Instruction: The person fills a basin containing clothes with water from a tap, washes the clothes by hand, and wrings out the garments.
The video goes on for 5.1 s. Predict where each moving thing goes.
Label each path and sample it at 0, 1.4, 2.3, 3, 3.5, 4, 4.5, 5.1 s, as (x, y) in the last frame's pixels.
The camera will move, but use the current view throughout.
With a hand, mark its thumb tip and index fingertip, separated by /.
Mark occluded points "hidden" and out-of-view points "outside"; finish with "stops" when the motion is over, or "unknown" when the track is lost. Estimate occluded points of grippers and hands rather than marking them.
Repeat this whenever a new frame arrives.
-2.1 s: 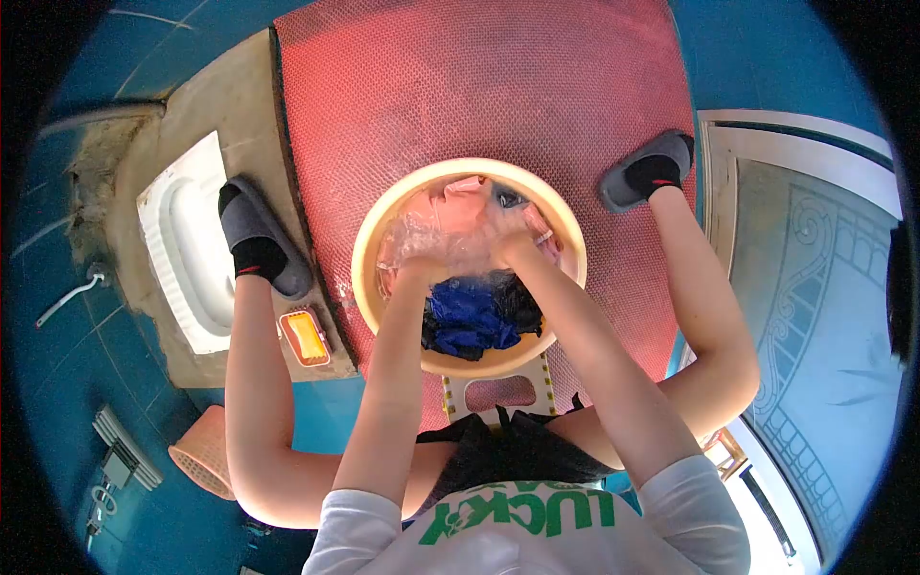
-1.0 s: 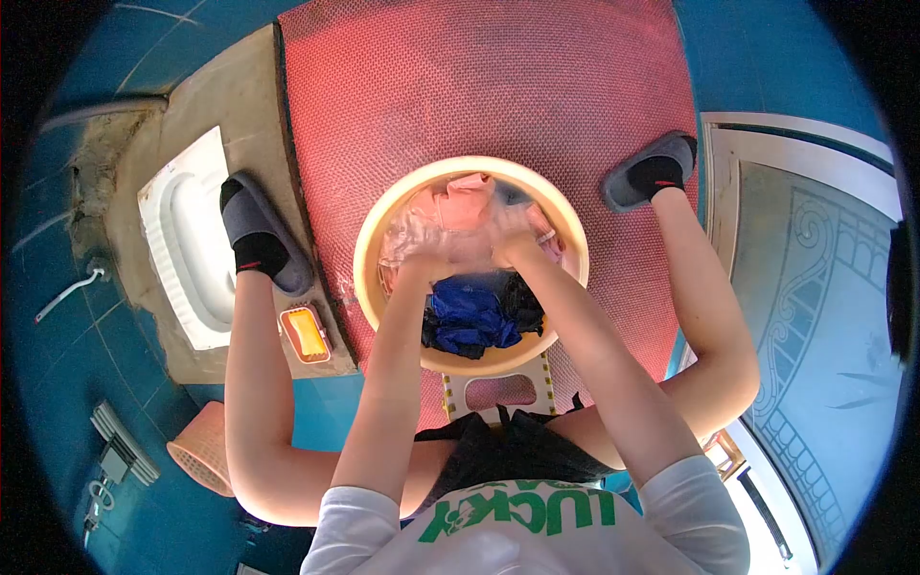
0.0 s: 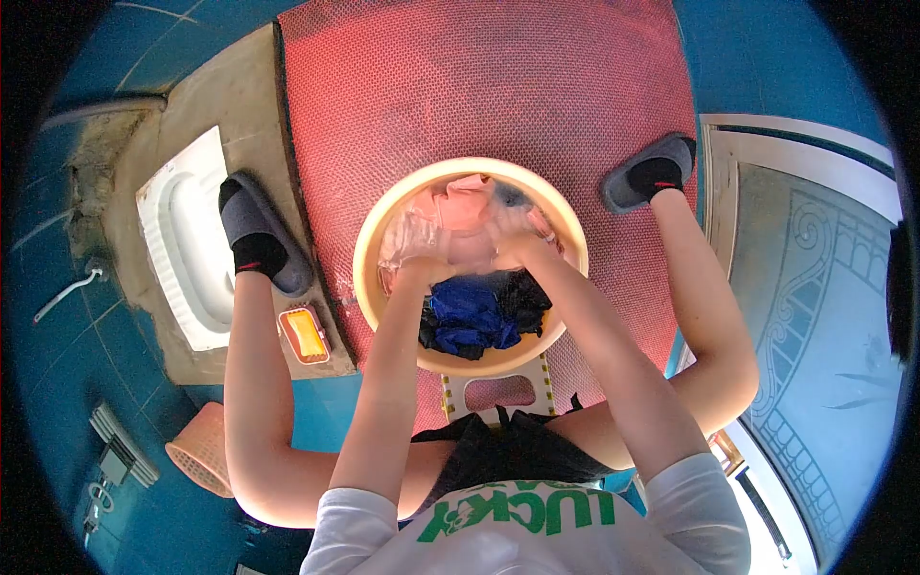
pink shorts with white trim: (464, 229) (463, 228) (461, 229) (462, 251) (470, 253) (501, 348) outside (475, 274)
left hand: (479, 270)/(439, 272) (474, 271)/(439, 280) (436, 262)/(418, 236) (416, 309)/(414, 299) (401, 317)/(398, 297) (326, 362)/(343, 335) unknown
right hand: (486, 274)/(488, 216) (483, 271)/(487, 210) (525, 241)/(516, 219) (551, 293)/(511, 276) (539, 270)/(543, 267) (653, 305)/(630, 265) outside (524, 254)/(519, 231)

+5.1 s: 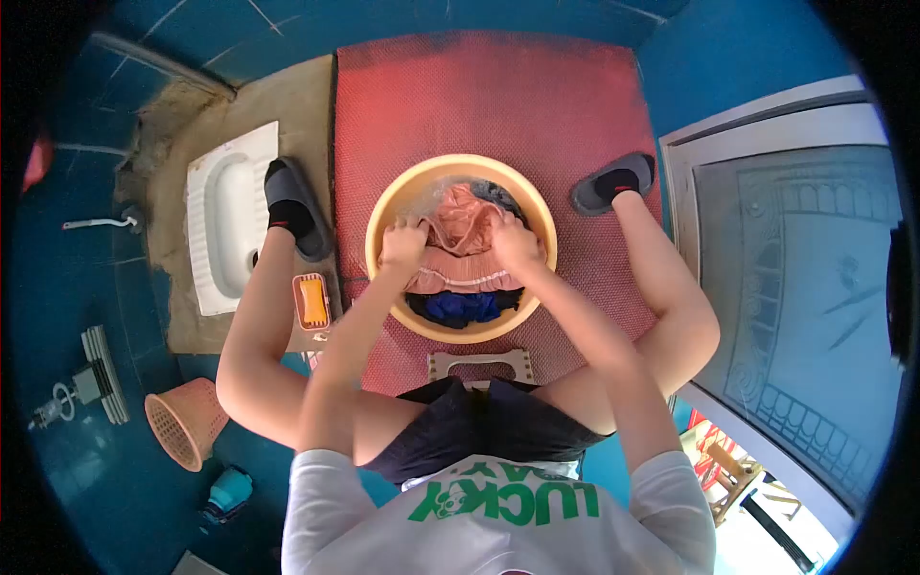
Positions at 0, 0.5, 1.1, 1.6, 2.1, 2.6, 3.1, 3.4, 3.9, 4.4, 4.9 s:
pink shorts with white trim: (461, 244) (461, 248) (461, 237) (465, 243) (476, 186) (479, 190) (468, 179) (462, 186) (471, 215) (484, 235) (477, 201)
left hand: (416, 239)/(419, 229) (434, 221)/(429, 217) (400, 239)/(400, 239) (371, 282)/(364, 263) (361, 185)/(349, 144) (499, 249)/(460, 148) (423, 200)/(424, 142) (430, 201)/(410, 125) (454, 243)/(447, 167) (513, 262)/(506, 164) (507, 240)/(490, 161)
right hand: (501, 228)/(498, 212) (480, 219)/(481, 224) (515, 224)/(511, 225) (556, 251)/(566, 244) (590, 180)/(603, 181) (481, 207)/(487, 204) (525, 206)/(531, 103) (483, 194)/(473, 140) (515, 200)/(478, 136) (501, 147)/(490, 111) (510, 244)/(477, 122)

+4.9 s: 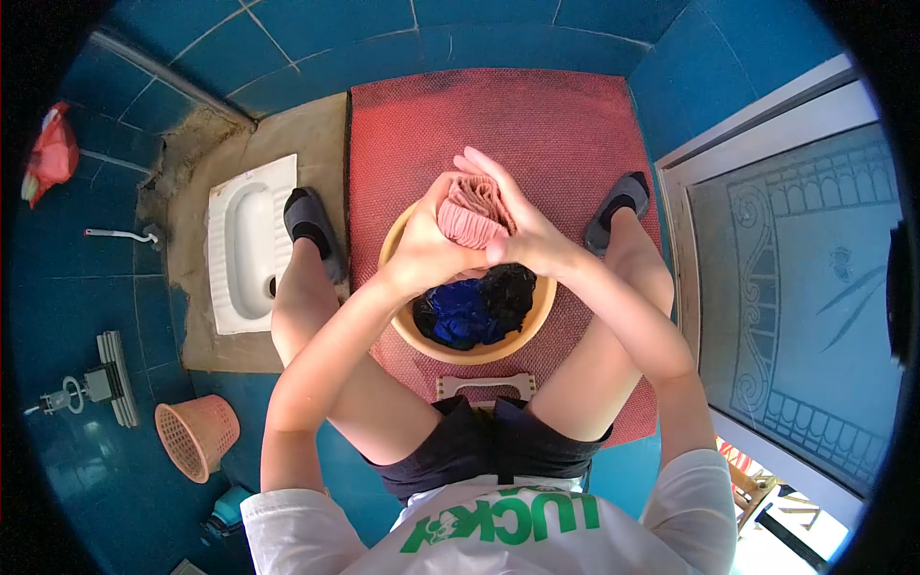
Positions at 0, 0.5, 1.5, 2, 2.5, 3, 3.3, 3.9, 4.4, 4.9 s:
pink shorts with white trim: (471, 218) (465, 217) (428, 206) (437, 283) (435, 300) (462, 253) (445, 227) (442, 213) (454, 237) (456, 268)
left hand: (498, 252)/(483, 186) (499, 224)/(479, 199) (366, 144)/(436, 145) (394, 258)/(488, 303) (433, 356)/(453, 310) (438, 270)/(430, 237) (430, 244)/(430, 216) (412, 226)/(427, 196) (404, 253)/(425, 218) (452, 297)/(459, 294)
right hand: (495, 248)/(471, 153) (461, 202)/(464, 181) (437, 234)/(454, 199) (443, 260)/(440, 245) (437, 283)/(424, 277) (457, 248)/(456, 243) (460, 231)/(453, 217) (468, 264)/(468, 167) (492, 239)/(482, 212) (489, 215)/(482, 203)

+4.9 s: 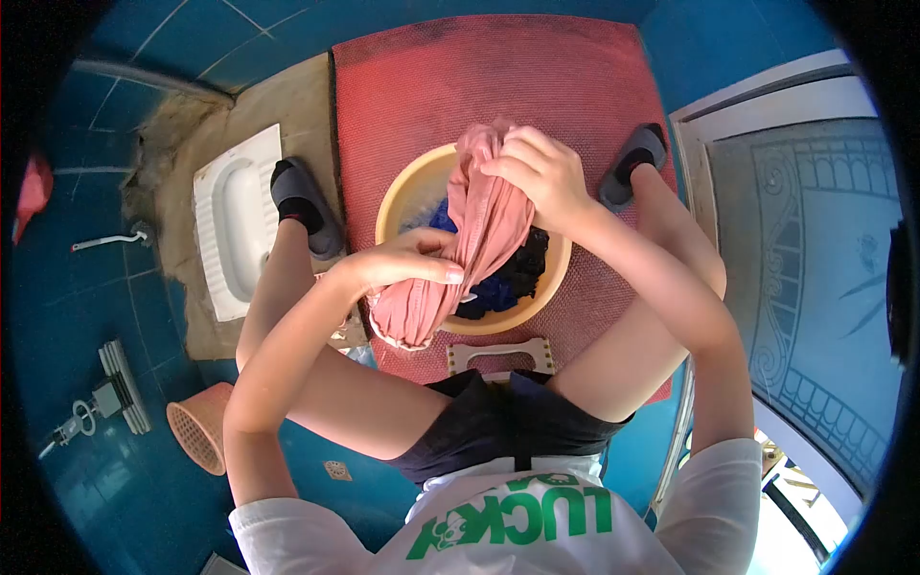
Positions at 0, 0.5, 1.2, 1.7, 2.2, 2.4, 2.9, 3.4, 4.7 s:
pink shorts with white trim: (463, 244) (467, 214) (448, 171) (447, 171) (446, 171) (448, 171) (457, 193) (452, 236) (504, 226)
left hand: (459, 279)/(468, 271) (460, 265)/(456, 213) (416, 140)/(421, 129) (421, 127)/(425, 116) (422, 132)/(424, 121) (420, 142)/(427, 123) (401, 155)/(408, 161) (421, 206)/(436, 222) (455, 371)/(487, 305)
right hand: (499, 180)/(490, 166) (478, 192)/(453, 181) (473, 206)/(450, 192) (476, 225)/(443, 201) (473, 223)/(446, 202) (469, 217)/(450, 200) (496, 199)/(463, 176) (512, 210)/(472, 177) (512, 149)/(502, 136)

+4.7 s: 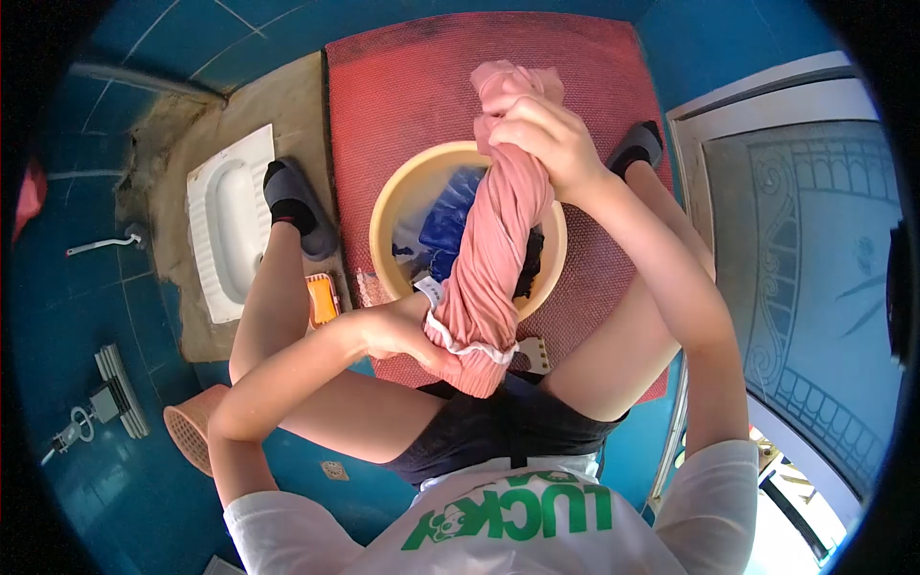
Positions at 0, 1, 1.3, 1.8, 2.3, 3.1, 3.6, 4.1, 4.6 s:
pink shorts with white trim: (499, 230) (446, 176) (455, 168) (473, 161) (477, 148) (467, 156) (486, 152) (481, 156) (488, 161)
left hand: (450, 376)/(482, 308) (360, 161)/(384, 130) (362, 139)/(392, 106) (389, 122)/(417, 88) (391, 177)/(410, 92) (371, 119)/(389, 71) (396, 94)/(412, 52) (400, 100)/(413, 61) (418, 115)/(425, 73)
right hand: (507, 152)/(496, 139) (464, 228)/(457, 215) (470, 229)/(463, 215) (483, 224)/(478, 208) (494, 201)/(484, 186) (486, 234)/(478, 212) (498, 227)/(487, 202) (503, 240)/(486, 216) (510, 247)/(498, 221)

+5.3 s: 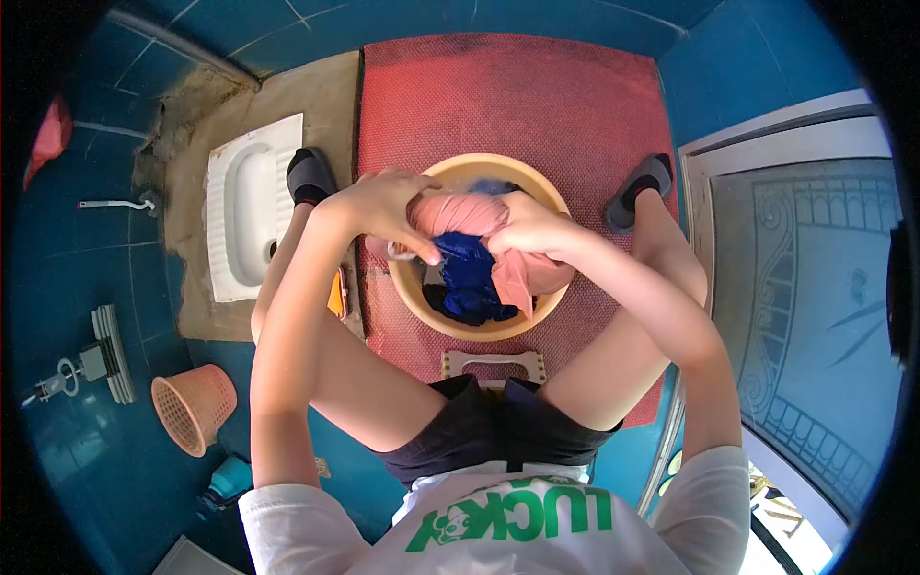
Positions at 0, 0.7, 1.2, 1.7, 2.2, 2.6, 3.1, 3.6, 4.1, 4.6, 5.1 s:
pink shorts with white trim: (467, 216) (473, 193) (427, 208) (446, 240) (466, 206) (458, 203) (485, 181) (497, 176) (487, 180) (497, 253) (433, 165)
left hand: (424, 256)/(434, 180) (482, 224)/(483, 160) (423, 158)/(436, 165) (444, 200)/(471, 234) (450, 242)/(451, 194) (425, 201)/(437, 173) (452, 160)/(477, 130) (465, 142)/(492, 115) (445, 176)/(467, 131) (478, 241)/(525, 164) (452, 160)/(455, 141)
right hand: (494, 245)/(480, 229) (488, 202)/(483, 141) (518, 196)/(506, 168) (498, 158)/(482, 137) (502, 201)/(473, 171) (488, 233)/(469, 203) (505, 232)/(469, 217) (518, 222)/(480, 208) (496, 214)/(472, 202) (482, 216)/(474, 226) (537, 128)/(519, 152)

